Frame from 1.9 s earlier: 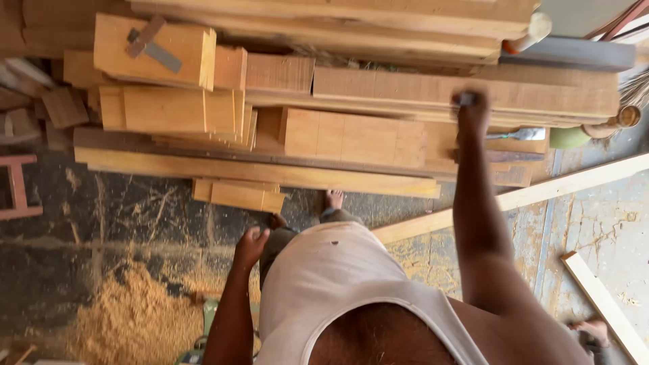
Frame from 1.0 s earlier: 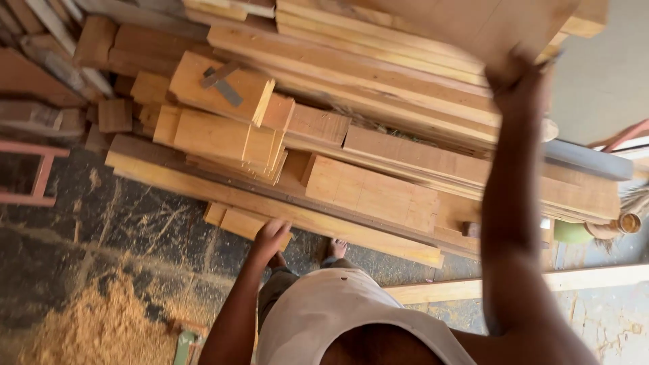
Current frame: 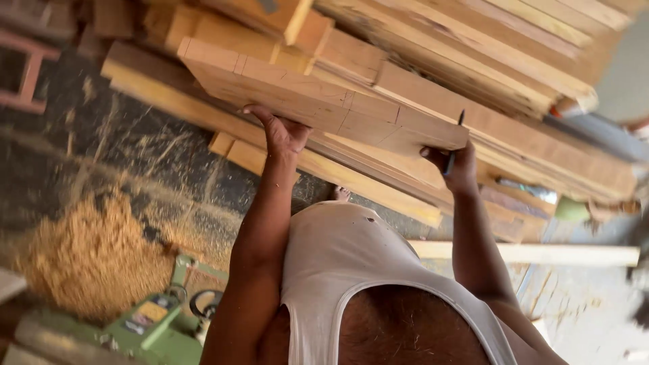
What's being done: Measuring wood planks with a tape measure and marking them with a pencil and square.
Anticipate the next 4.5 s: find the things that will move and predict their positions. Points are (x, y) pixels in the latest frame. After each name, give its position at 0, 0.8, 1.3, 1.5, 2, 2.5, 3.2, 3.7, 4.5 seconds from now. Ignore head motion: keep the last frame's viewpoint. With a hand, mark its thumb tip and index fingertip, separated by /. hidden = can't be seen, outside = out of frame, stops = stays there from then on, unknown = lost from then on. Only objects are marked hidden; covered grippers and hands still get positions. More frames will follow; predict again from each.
long reddish plank with pencil marks: (324, 101) (500, 264) outside outside outside outside outside outside outside
dark pencil with blue tip: (453, 147) outside outside outside outside outside outside outside outside
left hand: (247, 110)/(287, 86) (516, 228)/(525, 239) outside outside outside outside outside outside outside
right hand: (423, 153)/(436, 139) outside outside outside outside outside outside outside outside

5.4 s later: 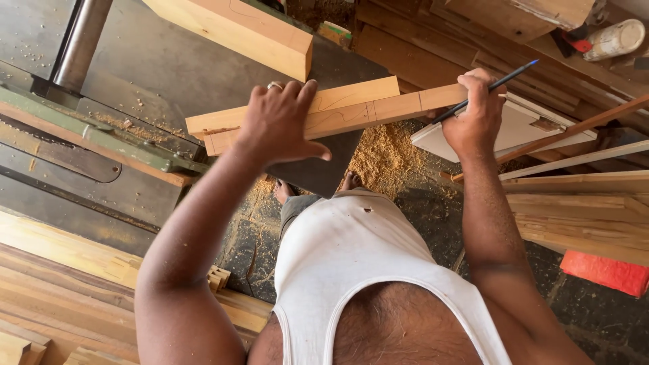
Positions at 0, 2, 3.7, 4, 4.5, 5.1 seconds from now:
long reddish plank with pencil marks: (350, 118) (217, 335) (217, 335) (217, 335) (217, 335) hidden
medium pale yellow plank: (299, 104) (171, 293) (171, 293) (171, 293) (171, 293) hidden
tape measure with green blade: hidden hidden hidden (305, 284) (259, 293) (269, 295)
dark pencil with blue tip: (487, 90) (428, 66) (360, 131) (262, 265) (263, 267) (272, 282)
left hand: (329, 156)/(309, 82) (330, 251)/(331, 246) (312, 261)/(315, 254) (293, 295)/(299, 297) (254, 316)/(265, 311) (268, 316)/(281, 307)
right hand: (430, 103)/(462, 80) (412, 47)/(405, 36) (370, 140)/(366, 118) (274, 285)/(252, 273) (255, 281)/(247, 271) (265, 297)/(257, 285)

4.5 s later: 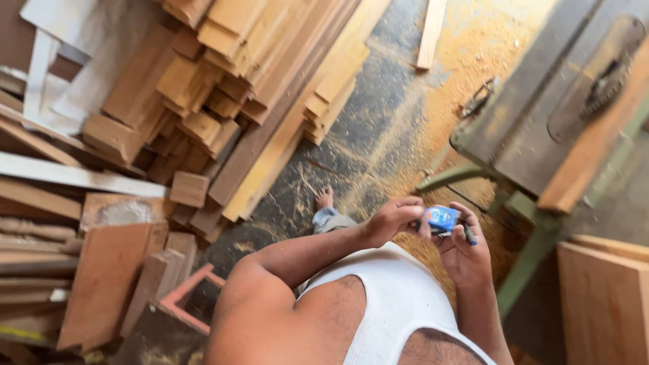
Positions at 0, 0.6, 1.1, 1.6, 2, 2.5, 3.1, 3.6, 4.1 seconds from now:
tape measure with green blade: (439, 219) (427, 223) (356, 201) (393, 183) (387, 150) (346, 137) (333, 136) (331, 137) (341, 140)
dark pencil with blue tip: (469, 233) (440, 230) (364, 193) (403, 174) (390, 145) (350, 133) (336, 132) (335, 134) (345, 137)
left hand: (418, 207)/(419, 219) (410, 218)/(405, 225) (357, 201)/(350, 200) (246, 170)/(247, 171) (291, 284)/(284, 284) (314, 332)/(315, 336) (302, 329)/(301, 330) (298, 329)/(295, 330) (282, 318)/(280, 319)
right hand: (463, 225)/(452, 204) (428, 220)/(429, 206) (356, 214)/(348, 193) (390, 187)/(389, 180) (381, 150)/(384, 146) (342, 137)/(344, 135) (331, 138)/(331, 135) (328, 139)/(329, 138) (335, 139)/(338, 138)

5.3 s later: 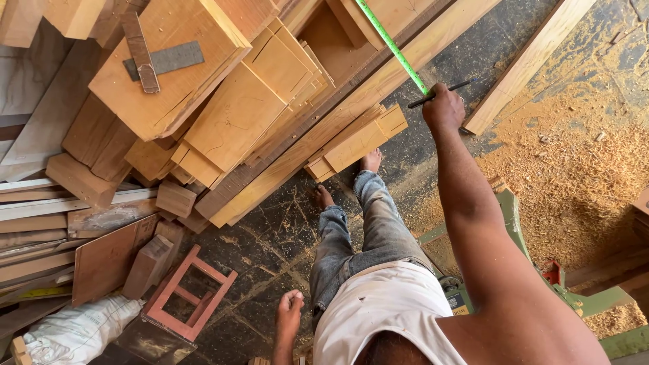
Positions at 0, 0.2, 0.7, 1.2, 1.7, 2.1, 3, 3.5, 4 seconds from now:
tape measure with green blade: (433, 97) (443, 101) (462, 199) (545, 248) (560, 357) outside outside outside outside
dark pencil with blue tip: (439, 94) (451, 97) (464, 205) (605, 302) outside hidden hidden hidden outside
left hand: (300, 292)/(299, 291) (299, 291)/(299, 290) (373, 234)/(371, 228) (575, 257)/(578, 260) (636, 325)/(623, 326) outside (570, 346)/(586, 333) (579, 354)/(591, 341) outside
right hand: (432, 96)/(431, 98) (440, 100)/(439, 101) (464, 201)/(471, 193) (585, 298)/(595, 292) outside outside outside outside outside

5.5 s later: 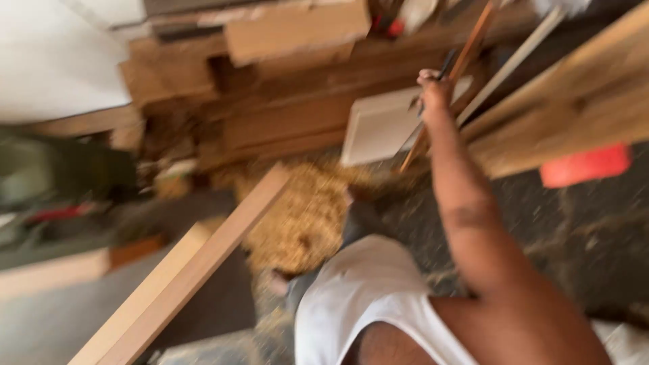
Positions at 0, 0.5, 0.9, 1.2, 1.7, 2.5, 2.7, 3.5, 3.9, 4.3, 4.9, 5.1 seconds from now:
long reddish plank with pencil marks: (193, 274) (193, 274) (193, 274) (193, 274) (187, 268) (217, 316) (201, 309) (192, 242) (193, 251) (160, 303) stops
medium pale yellow plank: (142, 294) (142, 294) (142, 294) (142, 294) (149, 285) (173, 323) (161, 327) (163, 255) (159, 257) (158, 264) stops
short plank with a dark knot: (71, 270) (71, 270) (71, 270) (71, 270) (71, 270) (71, 270) (71, 270) (71, 270) (71, 270) (71, 270) (71, 270) (109, 201)
metal try square: hidden outside (455, 38) (434, 93) (376, 100) (370, 121) (373, 122) (358, 114) (326, 140) (305, 150) (335, 148) (360, 146)
dark pencil with blue tip: (438, 81) (425, 35) (430, 69) (437, 113) (403, 160) (404, 155) (408, 155) (401, 155) (374, 178) (358, 185) (383, 186) (398, 189)
right hand: (422, 71)/(423, 69) outside/(450, 7) unknown

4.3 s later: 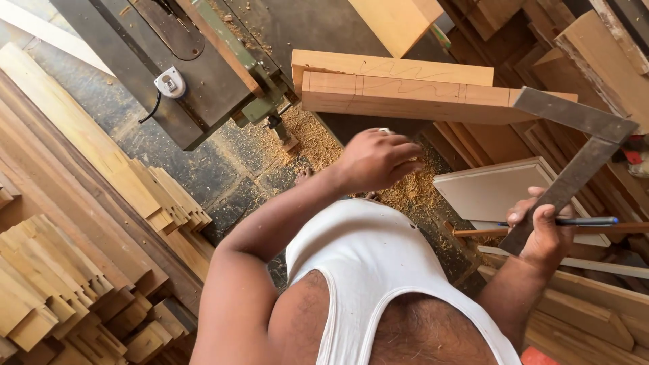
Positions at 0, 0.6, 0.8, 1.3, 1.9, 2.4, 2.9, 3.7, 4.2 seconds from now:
short plank with a dark knot: (398, 22) (398, 22) outside outside (470, 80) (395, 129) (409, 134) (395, 176) (422, 196)
metal try square: (583, 162) (589, 188) (595, 210) (617, 201) (606, 199) (540, 151) (545, 167) (512, 217) (512, 231)
dark pencil with blue tip: (563, 222) (568, 245) (562, 259) (581, 251) (589, 221) (518, 175) (516, 188) (505, 236) (501, 248)
left hand: (418, 168)/(419, 154) outside outside outside (383, 120)/(380, 69) (405, 143)/(411, 118) (352, 126)/(338, 103) (339, 185)/(336, 157) (345, 202)/(349, 174)
right hand: (549, 207)/(537, 197) (549, 224)/(538, 213) (552, 240)/(540, 231) (570, 230)/(562, 223) (566, 202)/(573, 201) (490, 155)/(504, 147) (493, 163)/(505, 157) (485, 216)/(486, 212) (486, 226)/(485, 219)

